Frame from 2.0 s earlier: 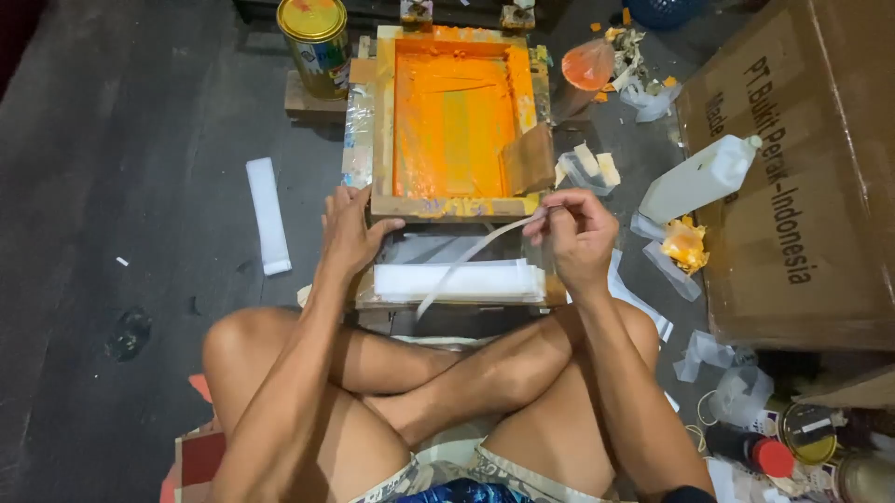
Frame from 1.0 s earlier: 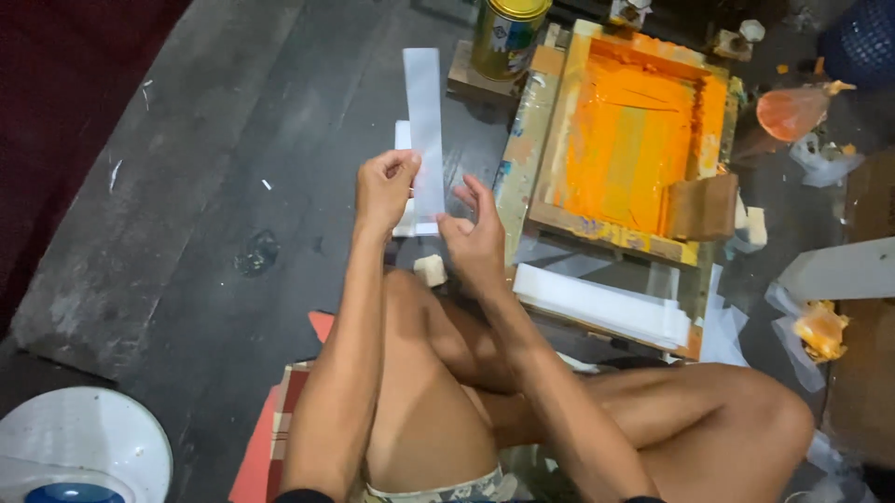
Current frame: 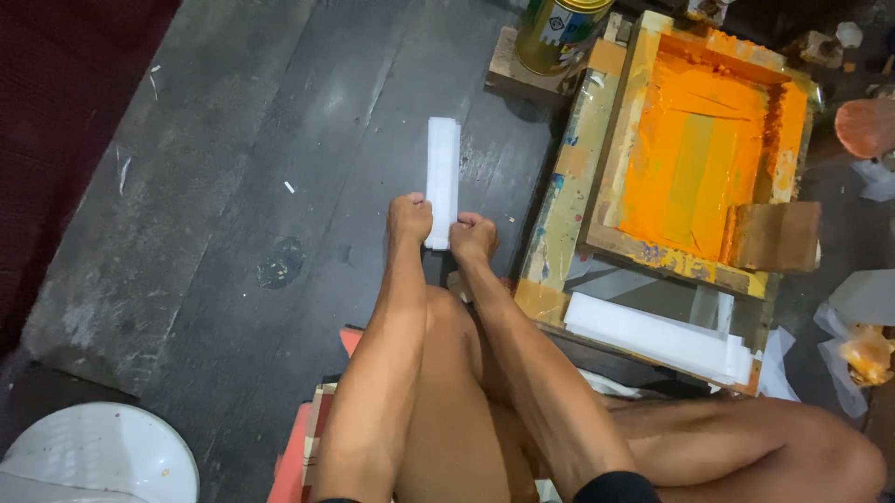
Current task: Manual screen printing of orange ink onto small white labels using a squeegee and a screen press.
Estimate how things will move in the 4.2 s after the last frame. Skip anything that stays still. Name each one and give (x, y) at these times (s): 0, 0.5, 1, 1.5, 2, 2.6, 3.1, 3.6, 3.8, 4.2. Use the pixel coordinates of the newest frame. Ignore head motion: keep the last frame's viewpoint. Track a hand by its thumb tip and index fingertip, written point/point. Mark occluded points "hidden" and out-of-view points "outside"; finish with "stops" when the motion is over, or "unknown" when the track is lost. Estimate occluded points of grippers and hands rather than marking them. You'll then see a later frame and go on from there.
wooden screen frame with orange ink: (699, 156) (699, 156) (699, 156) (699, 156) (699, 156) (695, 170) (773, 149) (811, 139) (815, 139) (820, 137)
white label strip: (654, 337) (654, 337) (654, 337) (640, 342) (704, 358) (715, 340) (730, 289) (710, 251) (719, 252) (738, 260)
left hand: (423, 201)/(419, 197) (422, 205)/(420, 200) (492, 201)/(489, 183) (607, 336)/(616, 316) (645, 327)/(644, 324) (613, 269)/(594, 237) (724, 205)/(687, 171) (764, 184)/(724, 153) (765, 184)/(724, 151) (768, 180)/(720, 144)
right hand: (460, 227)/(459, 219) (450, 224)/(450, 217) (595, 286)/(594, 263) (659, 356)/(670, 330) (754, 374)/(755, 359) (805, 377)/(803, 361) (778, 358)/(765, 328) (668, 315)/(678, 291) (657, 309)/(675, 284) (682, 333)/(693, 312)

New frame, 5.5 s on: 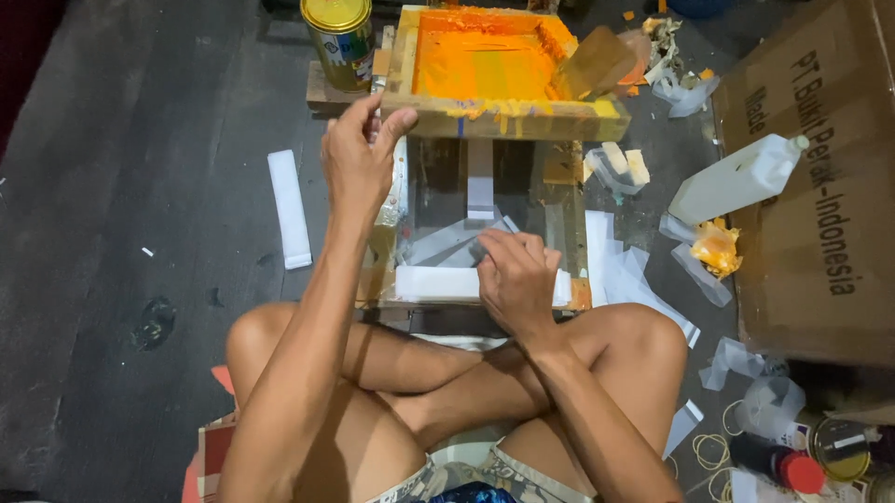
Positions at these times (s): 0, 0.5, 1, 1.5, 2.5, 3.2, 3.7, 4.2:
wooden screen frame with orange ink: (494, 70) (478, 121) (470, 117) stops
wooden squeegee: (596, 63) (596, 63) (596, 63) (485, 66) (449, 161) (442, 87) (437, 135) (452, 59)
left hand: (413, 115)/(386, 100) (412, 214)/(399, 193) (430, 162)/(395, 160) (418, 148)/(395, 142) (407, 154)/(387, 147) (407, 149)/(392, 146) stops
right hand: (490, 259)/(478, 238) (495, 254)/(482, 243) (557, 193)/(583, 168) (501, 103)/(495, 95) (486, 208)/(467, 200) (481, 139)/(461, 132) (479, 195)/(455, 188) (479, 105)/(466, 94)

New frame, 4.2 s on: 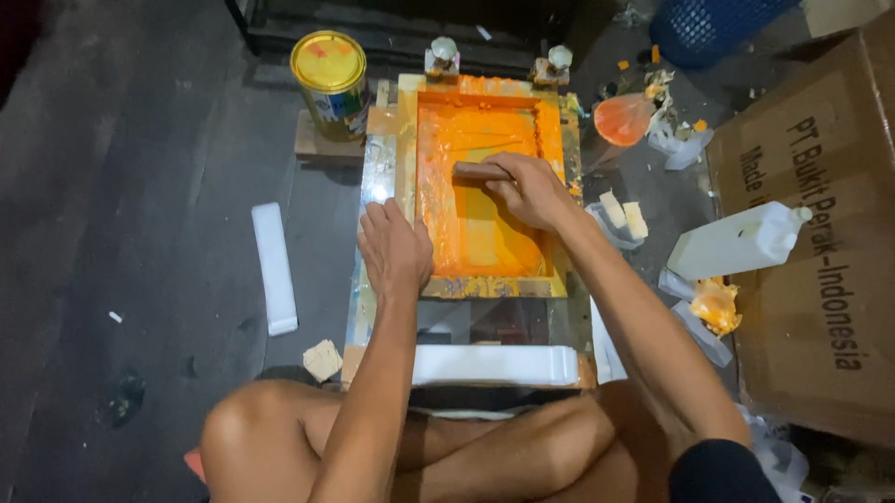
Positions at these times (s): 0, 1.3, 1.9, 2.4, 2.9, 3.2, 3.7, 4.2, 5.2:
wooden squeegee: (484, 173) (483, 224) (489, 262) (483, 184) (483, 272) (484, 219) (483, 203) (488, 273) (486, 278)
right hand: (494, 180)/(480, 169) (500, 229)/(480, 219) (501, 270)/(483, 258) (496, 190)/(478, 178) (496, 277)/(476, 265) (499, 229)/(475, 216) (500, 209)/(481, 200) (498, 278)/(480, 269) (499, 281)/(478, 272)

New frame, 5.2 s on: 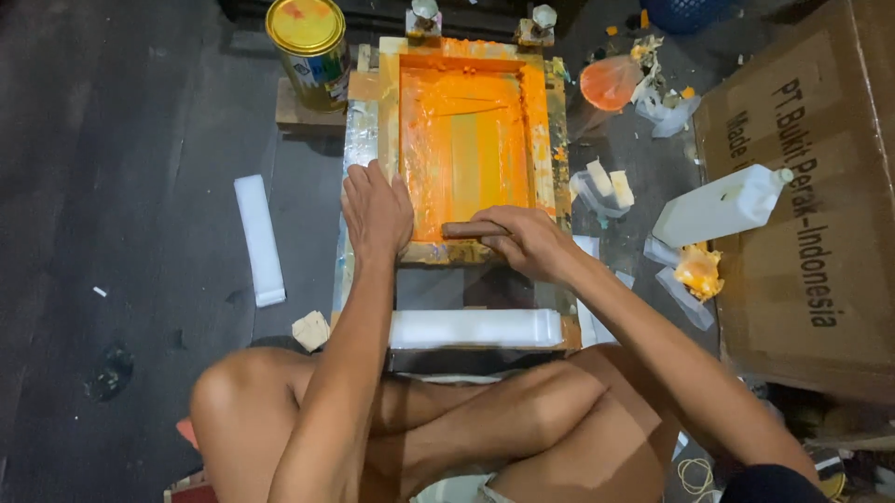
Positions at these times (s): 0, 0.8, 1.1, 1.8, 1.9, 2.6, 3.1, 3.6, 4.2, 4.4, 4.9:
wooden squeegee: (475, 231) (476, 129) (473, 216) (476, 136) (476, 123) (472, 218) (472, 128) (472, 214) (468, 142) (465, 146) (468, 217)
right hand: (488, 234)/(467, 225) (489, 136)/(470, 122) (484, 223)/(465, 215) (494, 145)/(473, 130) (482, 135)/(467, 124) (482, 225)/(462, 216) (480, 139)/(466, 125) (477, 219)/(463, 208) (483, 147)/(461, 135) (477, 154)/(457, 141) (481, 219)/(462, 210)

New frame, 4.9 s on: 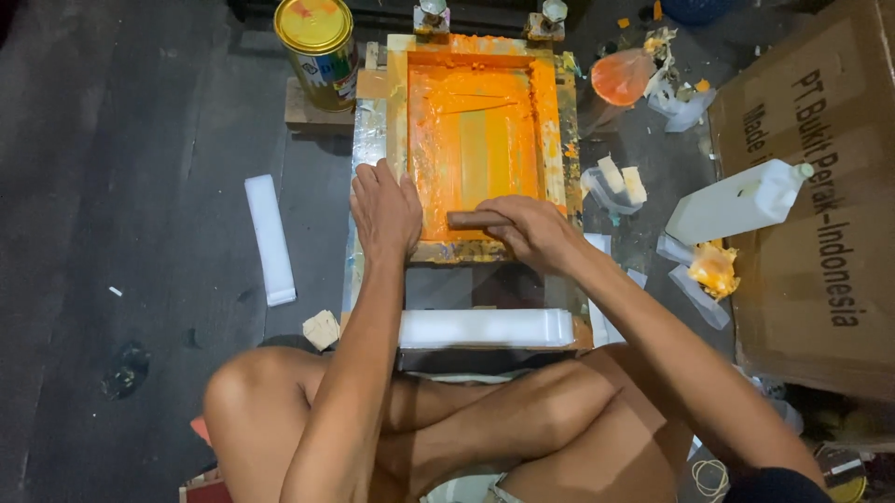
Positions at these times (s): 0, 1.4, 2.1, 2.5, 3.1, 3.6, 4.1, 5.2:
wooden squeegee: (480, 221) (484, 230) (482, 198) (484, 239) (480, 160) (487, 235) (482, 148) (485, 133)
right hand: (493, 223)/(473, 214) (496, 234)/(474, 226) (501, 203)/(475, 193) (498, 243)/(474, 231) (494, 169)/(473, 157) (497, 241)/(475, 231) (494, 157)/(474, 143) (497, 140)/(480, 129)

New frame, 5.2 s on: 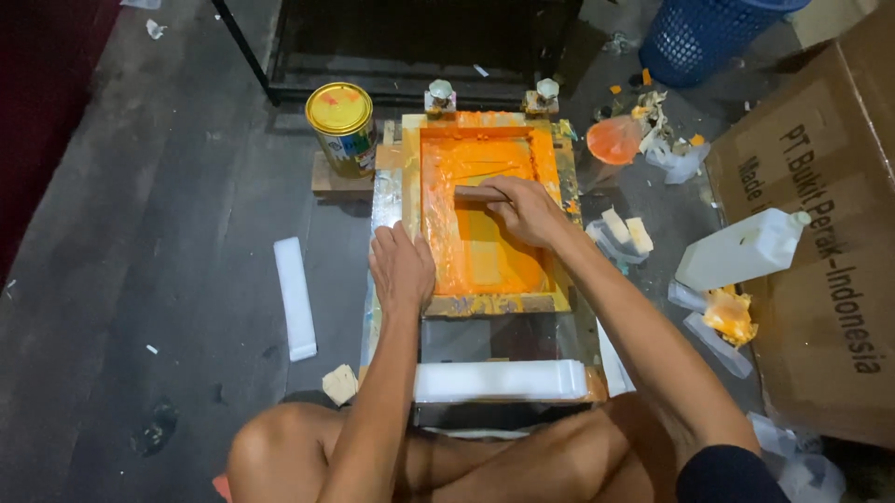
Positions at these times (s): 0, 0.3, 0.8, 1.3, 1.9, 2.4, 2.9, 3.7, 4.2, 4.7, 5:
wooden screen frame with orange ink: (484, 212) (484, 212) (484, 212) (484, 212) (484, 212) (484, 212) (496, 225) (523, 206) (526, 197) (522, 199) (506, 231)
wooden squeegee: (484, 196) (472, 278) (480, 283) (471, 225) (491, 277) (560, 262) (631, 200) stops
white label strip: hidden hidden hidden hidden hidden hidden hidden (498, 262) (498, 264) (487, 287) (554, 351)
left hand: (421, 236)/(404, 227) (412, 236)/(397, 227) (413, 236)/(396, 227) (415, 236)/(399, 229) (412, 231)/(396, 223) (419, 233)/(400, 223) (432, 287)/(410, 272) (437, 240)/(413, 197) (440, 224)/(410, 200) (437, 228)/(412, 200) (439, 296)/(412, 260)
right hand: (495, 202)/(479, 192) (493, 268)/(475, 263) (498, 280)/(476, 270) (490, 226)/(471, 218) (499, 284)/(486, 269) (550, 251)/(563, 240) (567, 276)/(590, 270) (520, 343)/(514, 326) (517, 342)/(502, 321) (528, 347)/(512, 332) (613, 332)/(593, 319)

